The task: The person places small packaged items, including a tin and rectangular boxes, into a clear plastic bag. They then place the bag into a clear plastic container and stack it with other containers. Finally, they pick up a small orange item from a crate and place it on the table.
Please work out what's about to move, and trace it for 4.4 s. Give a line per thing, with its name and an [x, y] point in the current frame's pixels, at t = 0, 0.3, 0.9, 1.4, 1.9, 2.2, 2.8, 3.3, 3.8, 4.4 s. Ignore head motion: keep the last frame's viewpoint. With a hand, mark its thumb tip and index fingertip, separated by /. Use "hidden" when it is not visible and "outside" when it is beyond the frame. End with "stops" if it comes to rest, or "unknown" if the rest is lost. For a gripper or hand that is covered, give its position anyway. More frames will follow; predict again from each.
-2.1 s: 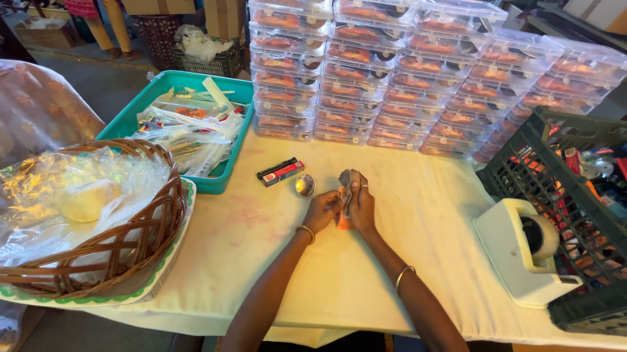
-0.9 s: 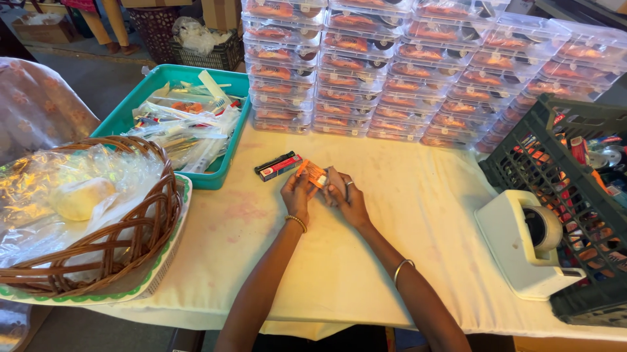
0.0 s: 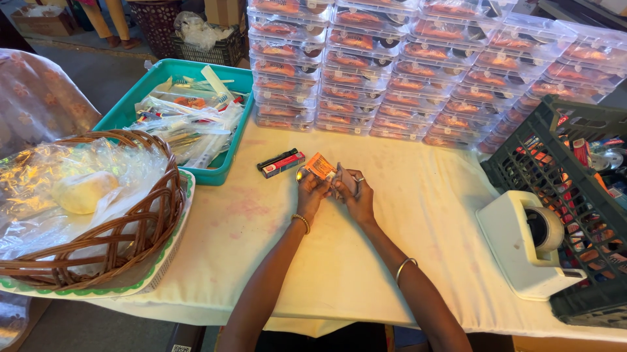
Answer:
small orange packet: [319, 167] [323, 167] [320, 193] [321, 187] [336, 205] [328, 198] [335, 196] [331, 170] [330, 176] [342, 202]
brown wiping cloth: [344, 180] [343, 180] [325, 172] [326, 171] [337, 176] [324, 175] [334, 176] [342, 172] [347, 166] [339, 179]
left hand: [329, 178]/[328, 171] [323, 173]/[327, 170] [310, 172]/[323, 166] [315, 165]/[331, 165] [338, 185]/[343, 184] [314, 166]/[328, 174] [342, 185]/[341, 175] [333, 178]/[321, 158] [323, 166]/[319, 156] [331, 175]/[347, 178]
right hand: [336, 181]/[341, 174] [343, 176]/[340, 180] [327, 192]/[323, 173] [331, 186]/[328, 167] [343, 179]/[341, 169] [332, 182]/[330, 166] [339, 181]/[336, 160] [350, 174]/[343, 166] [360, 169]/[352, 159] [345, 176]/[343, 163]

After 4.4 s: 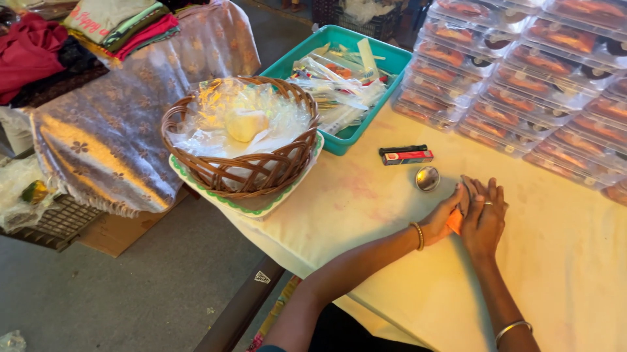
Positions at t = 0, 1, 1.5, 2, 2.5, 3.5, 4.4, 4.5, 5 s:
small orange packet: [455, 220] [441, 202] [433, 192] [433, 199] [434, 206] [453, 205] [402, 156] [400, 156] [392, 160]
brown wiping cloth: [468, 196] [444, 184] [450, 181] [439, 189] [448, 196] [480, 198] [524, 214] [542, 240] [543, 228]
left hand: [455, 188]/[472, 197] [426, 170]/[450, 171] [414, 162]/[450, 171] [427, 167]/[453, 183] [427, 168]/[455, 191] [455, 206]/[461, 198] [405, 154]/[403, 136] [413, 154]/[416, 137] [261, 61]/[270, 40]
right hand: [479, 195]/[481, 180] [440, 202]/[440, 179] [457, 201]/[463, 176] [440, 193]/[449, 175] [459, 192]/[459, 177] [482, 194]/[484, 193] [513, 200]/[550, 195] [504, 201]/[541, 193] [499, 201]/[522, 195]

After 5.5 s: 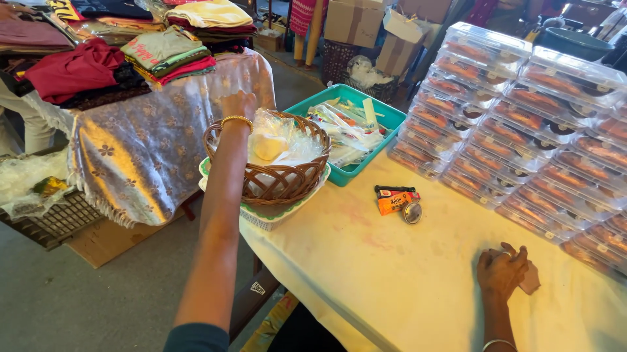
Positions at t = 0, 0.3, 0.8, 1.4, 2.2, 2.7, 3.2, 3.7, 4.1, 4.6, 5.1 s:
clear plastic bag: hidden [265, 100] [417, 111] [453, 239] [445, 243] [441, 246] [438, 251] [435, 255] [433, 255] [431, 249] [428, 244]
left hand: [248, 102]/[247, 103] [242, 92]/[240, 83] [378, 124]/[374, 125] [436, 233]/[435, 230] [437, 225]/[437, 223] [440, 226]/[436, 217] [432, 219]/[428, 216] [441, 232]/[437, 226] [438, 232]/[433, 228] [433, 225]/[432, 223] [427, 214]/[422, 225]
right hand: [485, 251]/[499, 251] [488, 252]/[498, 258] [471, 234]/[488, 224] [463, 236]/[470, 233] [477, 234]/[472, 237] [471, 235]/[466, 238] [470, 239]/[467, 241] [460, 237]/[457, 239] [460, 236]/[457, 238] [460, 235]/[458, 237] [465, 239]/[463, 236]

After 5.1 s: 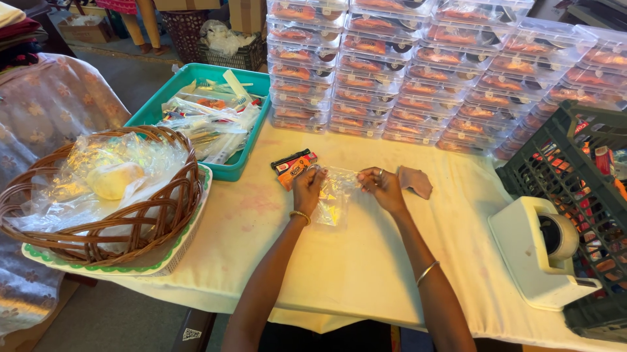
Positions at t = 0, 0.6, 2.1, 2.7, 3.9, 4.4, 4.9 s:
clear plastic bag: [334, 197] [335, 198] [353, 194] [343, 235] [355, 209] [347, 214] [346, 204]
left hand: [323, 170]/[324, 181] [324, 173]/[322, 175] [347, 197]/[341, 191] [347, 197]/[341, 203] [337, 188]/[331, 179] [328, 189]/[328, 179] [328, 189]/[327, 180]
right hand: [361, 178]/[359, 176] [343, 192]/[356, 177] [372, 171]/[373, 177] [338, 210]/[347, 197] [371, 172]/[372, 167] [340, 194]/[348, 177] [354, 186]/[362, 166]

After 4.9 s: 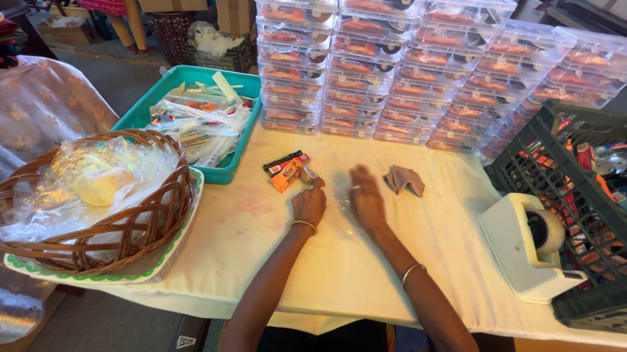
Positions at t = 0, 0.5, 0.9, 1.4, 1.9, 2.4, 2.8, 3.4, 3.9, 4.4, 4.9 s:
clear plastic bag: [341, 208] [341, 212] [349, 205] [345, 209] [348, 205] [343, 204] [349, 204] [350, 205] [365, 206] [358, 210] [368, 205]
left hand: [323, 193]/[321, 184] [323, 192]/[323, 183] [323, 192]/[322, 183] [322, 195]/[324, 186] [325, 199]/[322, 185] [327, 208]/[329, 199] [328, 212]/[326, 202] [334, 221]/[337, 218] [343, 227]/[341, 202] [356, 241]/[339, 195] [344, 228]/[344, 202]
right hand: [349, 190]/[357, 170] [342, 198]/[348, 179] [363, 188]/[374, 168] [354, 196]/[361, 178] [337, 198]/[341, 181] [355, 197]/[369, 181] [345, 198]/[348, 182] [364, 194]/[371, 177] [345, 199]/[348, 182] [366, 200]/[382, 182] [338, 208]/[344, 194]

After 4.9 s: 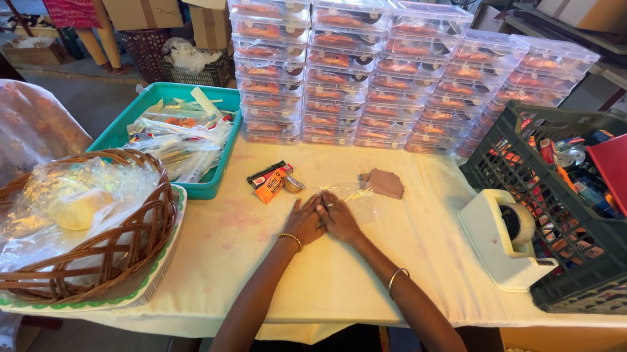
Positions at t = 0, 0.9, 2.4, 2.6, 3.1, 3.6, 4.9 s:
clear plastic bag: [348, 202] [334, 207] [329, 192] [329, 192] [323, 195] [319, 191] [328, 213]
left hand: [327, 226]/[325, 201] [340, 232]/[319, 193] [298, 183]/[297, 180] [300, 184]/[298, 182] [294, 181]/[295, 183] [288, 179]/[291, 182] [299, 180]/[310, 180]
right hand: [320, 207]/[325, 194] [332, 205]/[341, 185] [358, 181]/[364, 176] [357, 181]/[360, 178] [354, 183]/[353, 181] [347, 193]/[344, 194] [328, 209]/[307, 190]

